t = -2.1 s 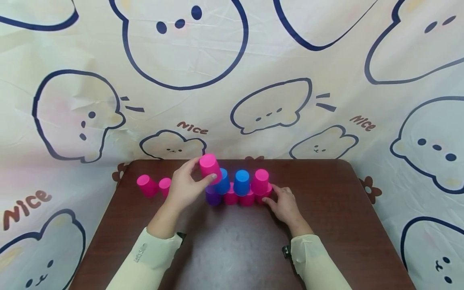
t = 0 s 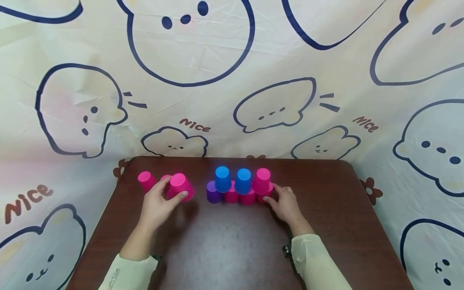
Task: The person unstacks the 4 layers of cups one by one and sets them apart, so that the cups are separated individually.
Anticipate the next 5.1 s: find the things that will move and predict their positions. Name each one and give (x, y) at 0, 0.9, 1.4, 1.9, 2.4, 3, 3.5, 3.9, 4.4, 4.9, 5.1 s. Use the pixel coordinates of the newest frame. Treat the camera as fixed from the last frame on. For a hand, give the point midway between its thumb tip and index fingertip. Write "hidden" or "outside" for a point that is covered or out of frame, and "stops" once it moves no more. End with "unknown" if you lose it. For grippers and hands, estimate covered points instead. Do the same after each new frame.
pink plastic cup: (181, 186) (172, 196) (166, 200) (157, 202) (150, 201) (146, 200) stops
left hand: (177, 185) (165, 194) (159, 198) (150, 200) (143, 199) (139, 198) (137, 199) (138, 199) (137, 199) (137, 189) (145, 184)

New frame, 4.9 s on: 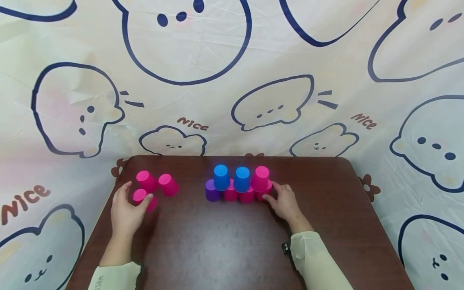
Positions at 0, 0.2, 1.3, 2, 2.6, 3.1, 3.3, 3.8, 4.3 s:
left hand: (136, 189) (143, 183) (193, 172) (213, 171) (218, 171) (218, 172) (217, 172) (216, 171) (211, 172)

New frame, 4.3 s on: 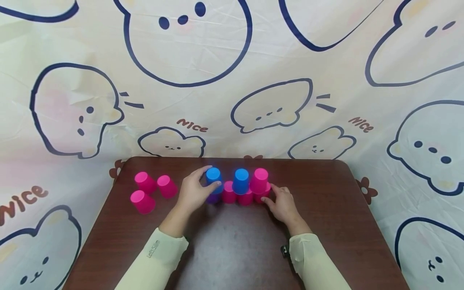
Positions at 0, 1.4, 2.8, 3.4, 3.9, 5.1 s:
blue plastic cup: (214, 180) (185, 190) (172, 199) (166, 201) stops
left hand: (210, 174) (179, 184) (165, 193) (159, 194) (156, 195) (155, 192)

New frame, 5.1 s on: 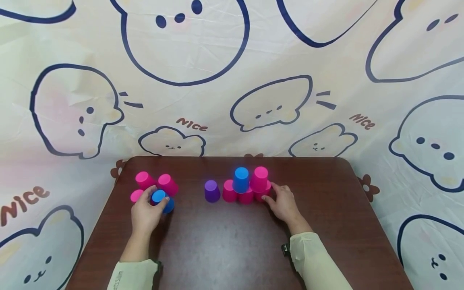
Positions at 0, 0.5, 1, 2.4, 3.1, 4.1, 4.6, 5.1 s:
blue plastic cup: (241, 180) (241, 180) (241, 180) (241, 180) (241, 180) (229, 181) (224, 184) (216, 187)
left hand: (156, 192) (160, 185) (188, 180) (232, 175) (238, 175) (225, 176) (218, 179) (211, 183)

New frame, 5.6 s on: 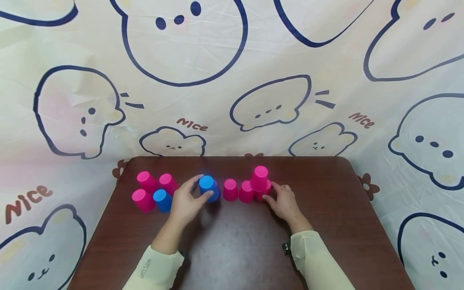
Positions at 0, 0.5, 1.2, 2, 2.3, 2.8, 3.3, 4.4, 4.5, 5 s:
blue plastic cup: (209, 188) (201, 193) (191, 199) (178, 208) (173, 212) (164, 217) (149, 219) (142, 217) stops
left hand: (202, 184) (195, 188) (183, 196) (170, 204) (164, 207) (155, 211) (139, 214) (131, 213) (131, 213) (132, 204)

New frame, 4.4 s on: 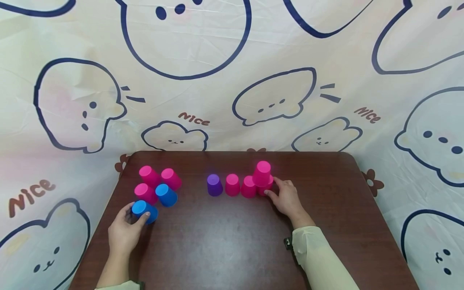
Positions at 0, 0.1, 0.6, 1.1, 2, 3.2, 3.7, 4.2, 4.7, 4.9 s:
pink plastic cup: (262, 173) (262, 173) (262, 173) (262, 173) (262, 173) (262, 173) (262, 173) (260, 174) (255, 173) (253, 173)
left hand: (133, 208) (134, 208) (134, 199) (162, 184) (227, 164) (256, 167) (260, 168) (259, 168) (254, 168) (251, 168)

